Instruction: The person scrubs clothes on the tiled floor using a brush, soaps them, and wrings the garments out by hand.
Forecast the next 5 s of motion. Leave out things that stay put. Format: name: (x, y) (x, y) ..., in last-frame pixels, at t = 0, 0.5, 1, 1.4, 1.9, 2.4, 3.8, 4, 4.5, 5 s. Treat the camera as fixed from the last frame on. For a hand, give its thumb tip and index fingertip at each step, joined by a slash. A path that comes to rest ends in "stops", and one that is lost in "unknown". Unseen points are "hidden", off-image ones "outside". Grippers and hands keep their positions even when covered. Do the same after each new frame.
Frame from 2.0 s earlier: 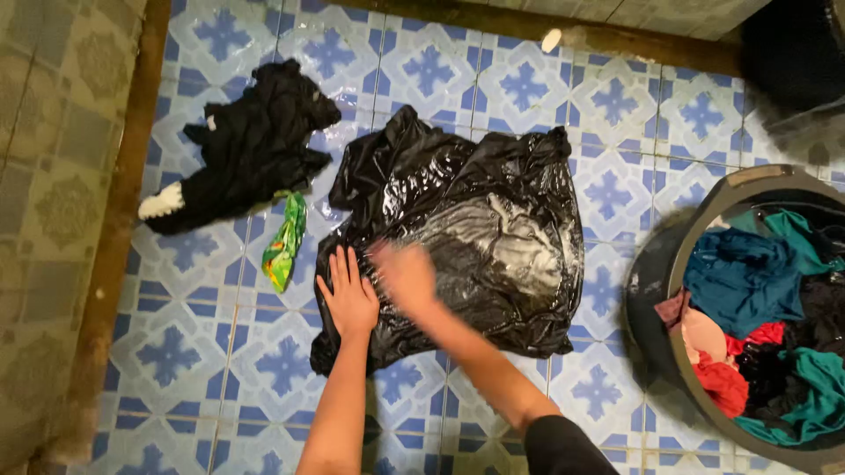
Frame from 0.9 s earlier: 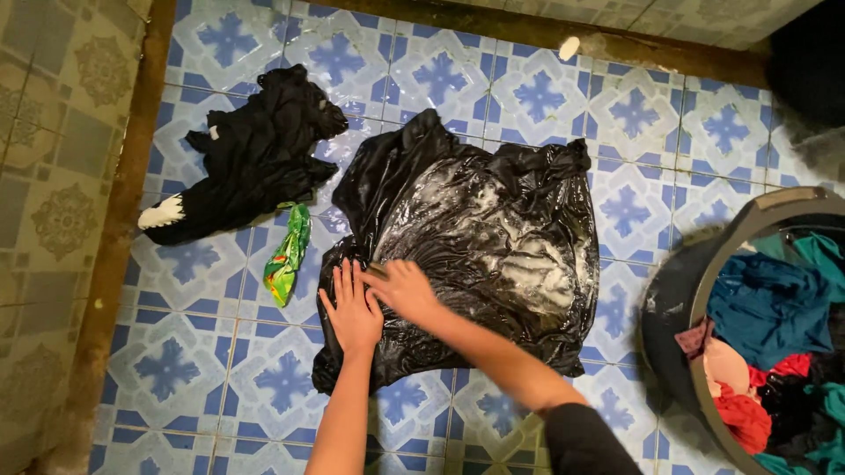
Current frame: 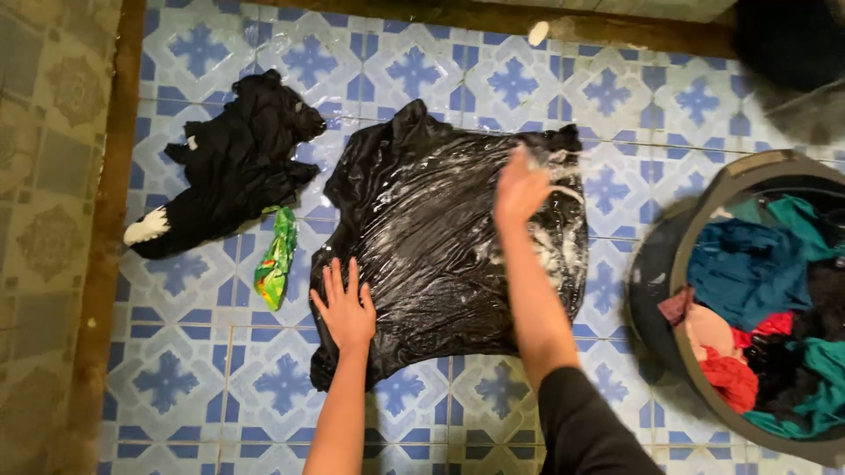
wet black shirt: (446, 245) (450, 246) (421, 267) (428, 269) (431, 275) (428, 278) (427, 269) stops
wooden scrub brush: (532, 161) (576, 230) (542, 248) (435, 271) (432, 244) (410, 223) (493, 158) (484, 166) (553, 135) (574, 187)
left hand: (365, 285)/(352, 258) (360, 285)/(358, 261) (322, 335)/(312, 314) (411, 261)/(398, 233) (414, 271)/(402, 242) (413, 274)/(397, 249) (410, 266)/(397, 238) stops
right hand: (511, 152)/(514, 156) (548, 222)/(554, 221) (526, 245)/(533, 258) (425, 267)/(428, 254) (421, 240)/(415, 235) (394, 219)/(394, 219) (474, 152)/(481, 152) (470, 164)/(482, 171) (524, 138)/(534, 136) (554, 186)/(562, 173)

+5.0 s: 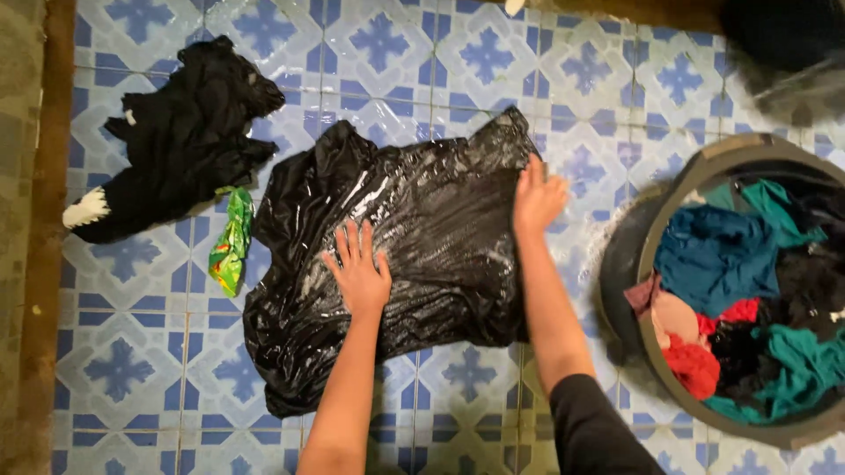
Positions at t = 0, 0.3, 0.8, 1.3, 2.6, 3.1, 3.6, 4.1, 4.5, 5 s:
wet black shirt: (393, 253) (392, 261) (410, 267) (422, 260) (477, 278) (444, 240) (426, 259) (427, 253) (440, 249) (444, 249)
wooden scrub brush: (544, 174) (434, 293) (435, 325) (508, 301) (568, 302) (535, 284) (444, 252) (458, 198) (406, 243) (372, 253)
left hand: (380, 252)/(364, 222) (382, 260)/(366, 229) (397, 310)/(393, 278) (432, 256)/(415, 216) (525, 219)/(502, 216) (402, 264)/(388, 257) (377, 293)/(363, 262) (376, 293)/(361, 263) (377, 292)/(352, 263) (379, 292)/(346, 267)
right hand: (524, 172)/(532, 158) (422, 302)/(422, 283) (421, 311)/(428, 336) (491, 300)/(499, 275) (562, 288)/(585, 272) (524, 273)/(543, 254) (435, 262)/(418, 242) (443, 208)/(447, 196) (394, 252)/(400, 241) (362, 268)/(350, 256)

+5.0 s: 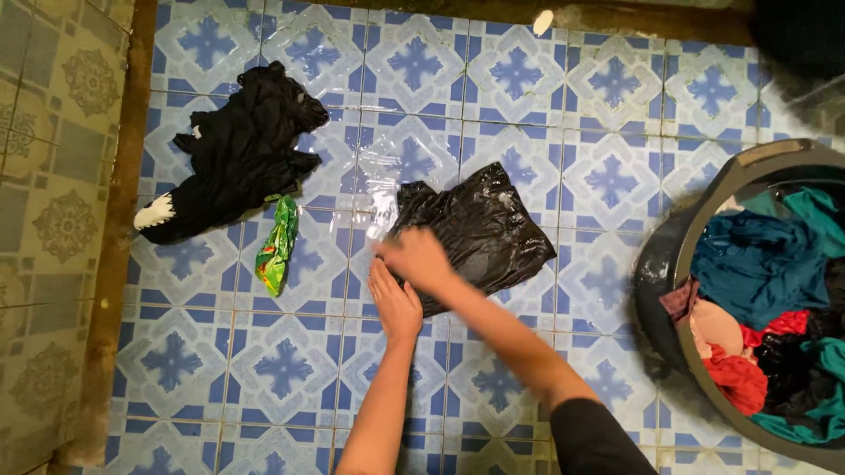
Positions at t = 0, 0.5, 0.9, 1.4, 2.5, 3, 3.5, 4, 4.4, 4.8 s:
wet black shirt: (469, 240) (463, 237) (459, 238) (458, 249) (455, 193) (453, 222) stops
wooden scrub brush: (401, 244) (427, 262) (537, 193) (509, 211) (481, 215) (469, 239) (539, 178) (428, 209) (560, 144) (448, 222)
left hand: (407, 282)/(377, 258) (403, 280)/(376, 257) (408, 275)/(380, 254) (417, 223)/(406, 212) (369, 282)/(373, 263) (385, 256)/(371, 238) (388, 252)/(373, 224) (385, 254)/(371, 224) (385, 250)/(374, 220) (391, 245)/(378, 219)
right hand: (392, 258)/(381, 247) (415, 263)/(406, 243) (517, 191)/(545, 173) (496, 216)/(505, 187) (471, 210)/(473, 177) (446, 231)/(457, 204) (516, 167)/(524, 152) (407, 229)/(397, 198) (532, 144)/(543, 124) (438, 223)/(439, 210)

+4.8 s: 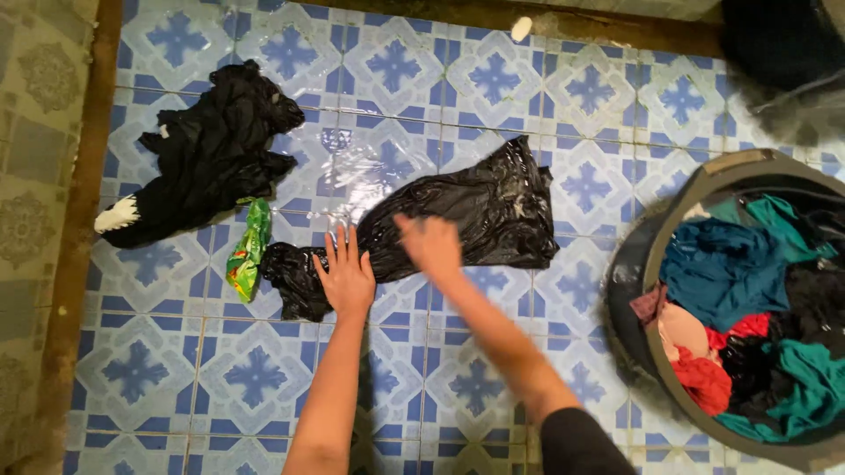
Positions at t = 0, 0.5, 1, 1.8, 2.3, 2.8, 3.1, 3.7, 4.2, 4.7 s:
wet black shirt: (422, 224) (421, 227) (423, 227) (428, 292) (416, 297) (443, 278) (430, 307) (403, 304) (404, 309) (406, 315)
wooden scrub brush: (419, 228) (432, 233) (559, 242) (583, 324) stops
left hand: (365, 251)/(351, 224) (369, 253)/(350, 227) (371, 254)/(355, 219) (428, 300)/(433, 277) (447, 289)/(444, 267) (379, 235)/(380, 241) (418, 311)/(377, 256) (431, 333)/(425, 289) (426, 337)/(439, 272) (430, 324)/(435, 296)
right hand: (411, 229)/(412, 215) (447, 220)/(456, 214) (536, 230)/(554, 210) (424, 326)/(461, 244) (394, 291)/(397, 258) (410, 301)/(408, 283) (439, 352)/(432, 272) (425, 324)/(438, 287) (434, 345)/(442, 277) (444, 329)/(450, 306)

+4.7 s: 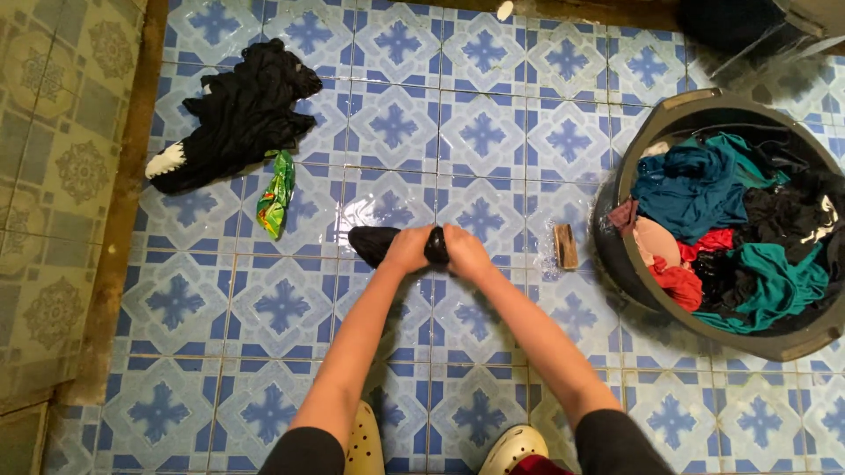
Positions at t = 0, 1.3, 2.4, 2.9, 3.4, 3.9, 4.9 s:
wet black shirt: (409, 247) (423, 217) (427, 217) (332, 212) (219, 167) (237, 166) (237, 166)
left hand: (430, 255)/(434, 229) (411, 219)/(412, 208) (397, 224)/(399, 206) (303, 232)/(297, 206) (235, 189)/(182, 164) (280, 203)/(253, 170) (525, 222)/(542, 202)
right hand: (443, 256)/(447, 234) (434, 219)/(425, 187) (434, 217)/(432, 199) (353, 229)/(328, 195) (249, 163)/(210, 144) (284, 205)/(247, 173) (609, 191)/(647, 176)

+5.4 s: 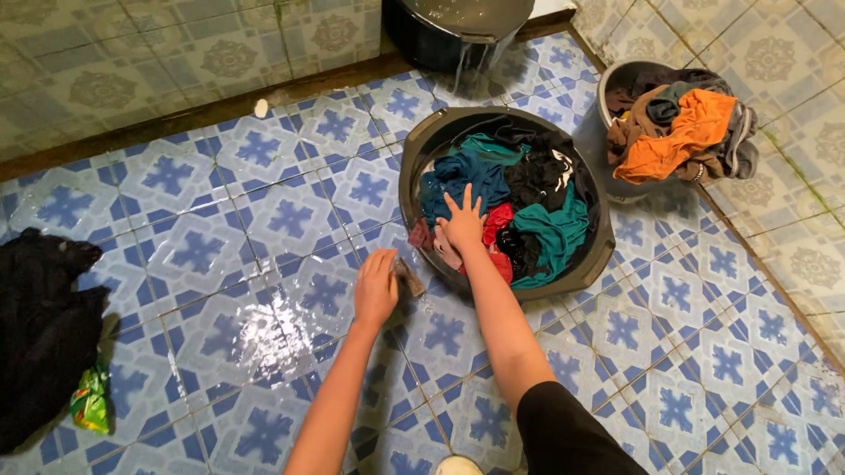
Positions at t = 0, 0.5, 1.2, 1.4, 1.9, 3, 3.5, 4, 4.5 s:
dark teal-blue garment: (465, 185) (465, 189) (310, 217) (251, 280) (248, 379) (296, 366) (316, 350) (306, 333) (307, 335)
left hand: (391, 273)/(394, 251) (386, 266)/(388, 239) (321, 275)/(228, 217) (287, 291)/(246, 251) (197, 400)/(178, 367) (224, 364)/(227, 373) (275, 374)/(266, 371) (250, 345)/(244, 343) (263, 347)/(261, 338)
right hand: (437, 222)/(444, 192) (462, 216)/(456, 200) (341, 195)/(331, 172) (268, 273)/(247, 252) (269, 358)/(252, 334) (329, 303)/(329, 282) (287, 380)/(290, 369) (268, 343)/(274, 337) (265, 352)/(270, 327)

